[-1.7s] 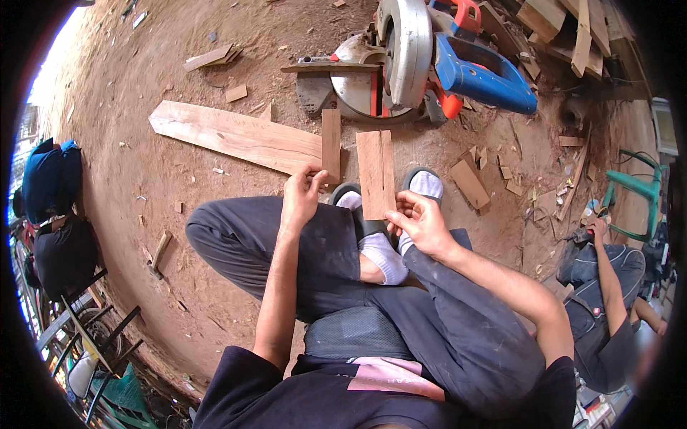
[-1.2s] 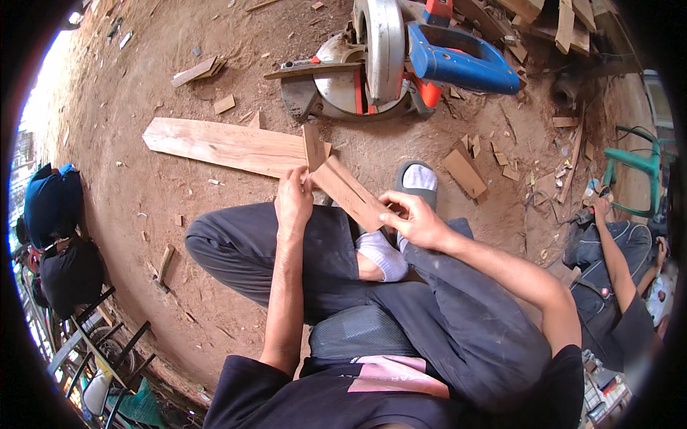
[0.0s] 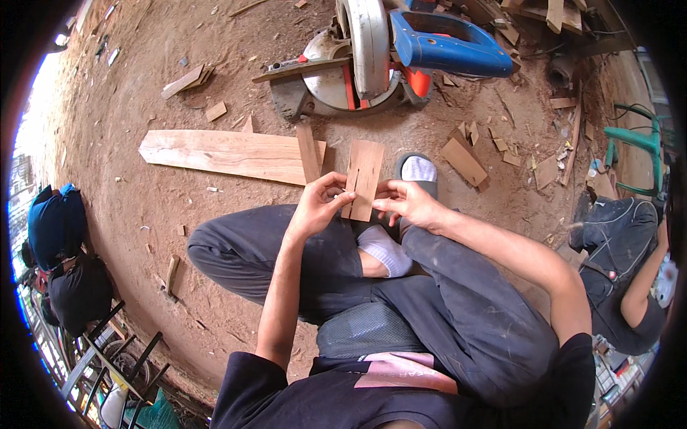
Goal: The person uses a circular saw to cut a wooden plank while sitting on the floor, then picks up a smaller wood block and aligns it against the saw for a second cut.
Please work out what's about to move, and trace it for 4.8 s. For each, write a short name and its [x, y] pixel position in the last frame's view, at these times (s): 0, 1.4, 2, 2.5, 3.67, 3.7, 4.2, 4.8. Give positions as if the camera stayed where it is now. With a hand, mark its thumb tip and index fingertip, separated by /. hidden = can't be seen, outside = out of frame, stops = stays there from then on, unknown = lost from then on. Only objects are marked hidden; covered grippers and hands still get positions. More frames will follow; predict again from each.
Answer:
flat wooden block with a slit: [363, 180] [371, 157] [367, 109] [365, 95] [343, 107] [345, 107] [352, 96] [353, 97]
circular miter saw with blue handle: [382, 49] [382, 49] [382, 49] [375, 35] [381, 38] [380, 38] [378, 38] [382, 51]
left hand: [355, 194]/[353, 186] [369, 191]/[366, 184] [373, 136]/[371, 135] [371, 121]/[371, 123] [334, 124]/[319, 116] [336, 127]/[322, 118] [347, 120]/[348, 116] [348, 123]/[347, 119]
right hand: [373, 202]/[370, 197] [375, 174]/[370, 170] [458, 140]/[464, 121] [421, 91]/[439, 44] [420, 85]/[437, 44] [419, 85]/[437, 43] [418, 93]/[439, 57] [422, 111]/[436, 78]

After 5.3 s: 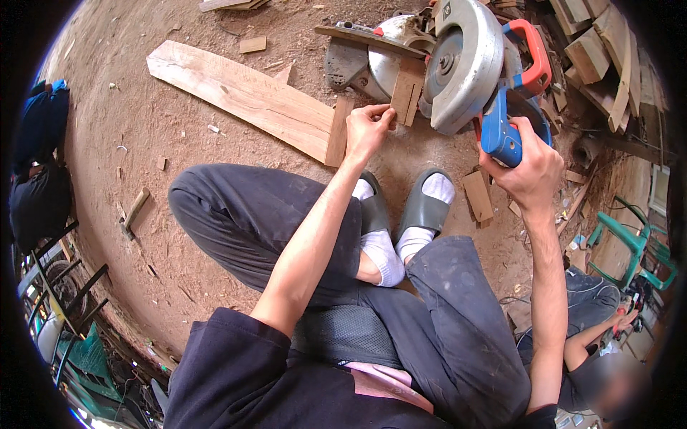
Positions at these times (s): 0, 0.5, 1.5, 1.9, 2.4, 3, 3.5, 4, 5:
left hand: [394, 111]/[390, 108] [398, 113]/[393, 107] [397, 107]/[399, 110] [396, 107]/[397, 112] [399, 109]/[400, 116] [396, 108]/[396, 117] [399, 110]/[397, 127] [404, 114]/[394, 99] [401, 111]/[395, 98]
right hand: [484, 149]/[509, 124] [480, 152]/[508, 126] [456, 156]/[487, 131] [456, 156]/[488, 130] [457, 158]/[487, 133] [456, 156]/[488, 129] [454, 156]/[487, 134] stops

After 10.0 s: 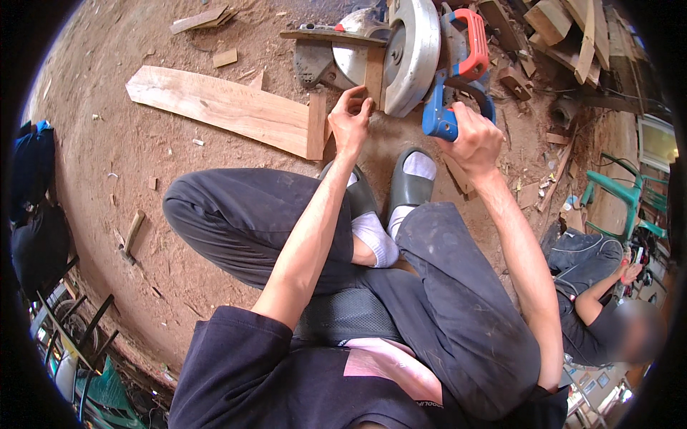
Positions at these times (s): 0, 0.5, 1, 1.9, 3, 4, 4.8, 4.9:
right hand: [429, 127]/[455, 113] [430, 124]/[454, 113] [429, 125]/[455, 113] [435, 121]/[456, 114] stops

